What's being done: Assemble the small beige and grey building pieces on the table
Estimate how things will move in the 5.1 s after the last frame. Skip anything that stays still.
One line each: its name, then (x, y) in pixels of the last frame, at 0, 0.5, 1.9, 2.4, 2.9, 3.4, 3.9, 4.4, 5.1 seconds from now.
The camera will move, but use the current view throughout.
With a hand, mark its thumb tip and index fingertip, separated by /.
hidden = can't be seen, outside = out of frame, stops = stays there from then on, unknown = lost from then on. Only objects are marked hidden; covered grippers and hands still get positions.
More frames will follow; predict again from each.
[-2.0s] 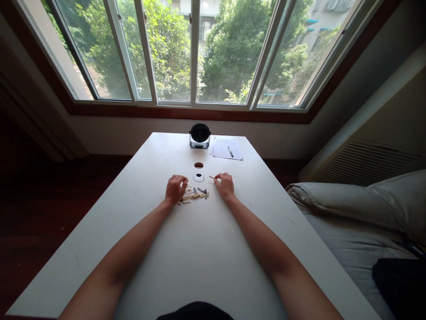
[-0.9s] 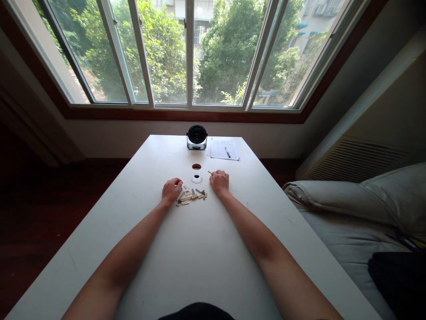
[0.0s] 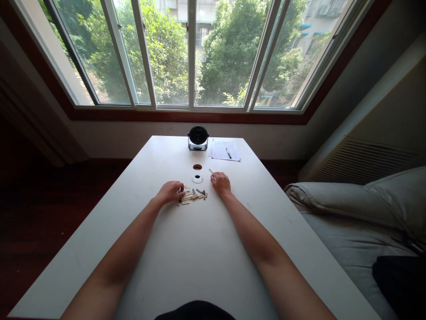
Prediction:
tiny beige connector piece: hidden (162, 185) (145, 168) stops
left hand: (184, 193)/(182, 193) (184, 195)/(183, 194) (190, 183)/(189, 186) stops
right hand: (212, 176)/(211, 176) (210, 179)/(208, 178) (193, 188)/(190, 185) (196, 185)/(195, 186) stops

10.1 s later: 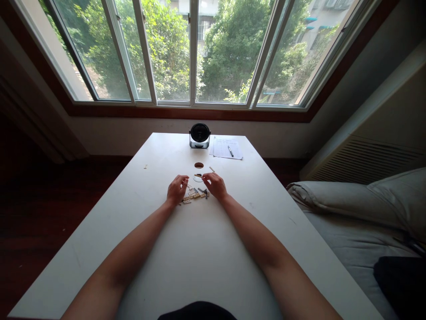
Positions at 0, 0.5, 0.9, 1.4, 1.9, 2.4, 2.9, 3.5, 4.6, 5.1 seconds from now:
thin beige building stick: (199, 176) (213, 173) stops
tiny beige connector piece: (146, 166) (146, 166) (146, 166) (150, 168) (154, 169) (178, 183) hidden hidden hidden hidden
left hand: (187, 180)/(190, 179) (179, 178)/(181, 179) (150, 173)/(151, 172) (155, 172)/(149, 166) (157, 173)/(156, 169) (179, 182)/(180, 184) (188, 185)/(194, 184) (194, 189)/(199, 187) (190, 188)/(197, 188) (189, 190)/(197, 190)
right hand: (204, 179)/(203, 178) (215, 174)/(216, 175) (216, 172)/(217, 171) (216, 171)/(216, 170) (216, 171)/(216, 170) (214, 172)/(213, 171) (206, 189)/(202, 189) (210, 193)/(204, 192) (203, 192)/(198, 192) (201, 198)/(200, 196)

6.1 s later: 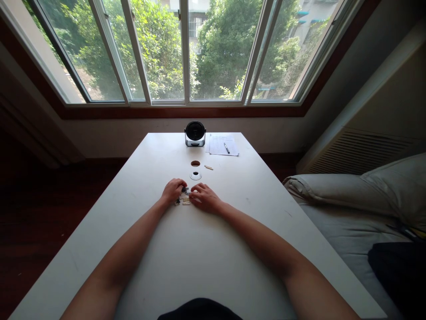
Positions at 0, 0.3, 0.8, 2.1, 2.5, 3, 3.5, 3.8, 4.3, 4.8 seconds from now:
beige building beam: hidden hidden (198, 194) (195, 184) stops
left hand: (182, 186)/(187, 188) (182, 186)/(187, 188) (183, 187)/(188, 188) (192, 185)/(193, 184) stops
right hand: (192, 200)/(191, 199) (192, 201)/(191, 199) (195, 195)/(195, 196) (199, 188)/(197, 185) (200, 187)/(198, 183) (200, 186)/(198, 187) (199, 188)/(197, 183) stops

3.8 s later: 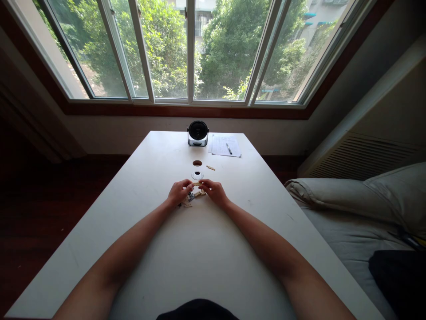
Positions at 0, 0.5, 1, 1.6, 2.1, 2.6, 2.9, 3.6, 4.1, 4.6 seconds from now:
beige building beam: (196, 184) (196, 185) (196, 184) (195, 185) (214, 168) (212, 170) stops
short beige building piece: hidden hidden hidden hidden (197, 195) (197, 195) (197, 195) (196, 187) stops
left hand: (194, 185)/(194, 188) (193, 187)/(193, 191) (193, 185)/(193, 190) (193, 185)/(194, 187) (192, 186)/(194, 187) (193, 189)/(195, 189) (197, 193)/(196, 192) (195, 189)/(194, 189) stops
right hand: (201, 186)/(199, 182) (201, 186)/(199, 185) (202, 186)/(198, 183) (201, 188)/(198, 186) (216, 170)/(216, 169) (213, 169)/(214, 167) (215, 169)/(215, 169) (204, 184)/(201, 183) (199, 187)/(197, 184) (199, 188)/(198, 186)

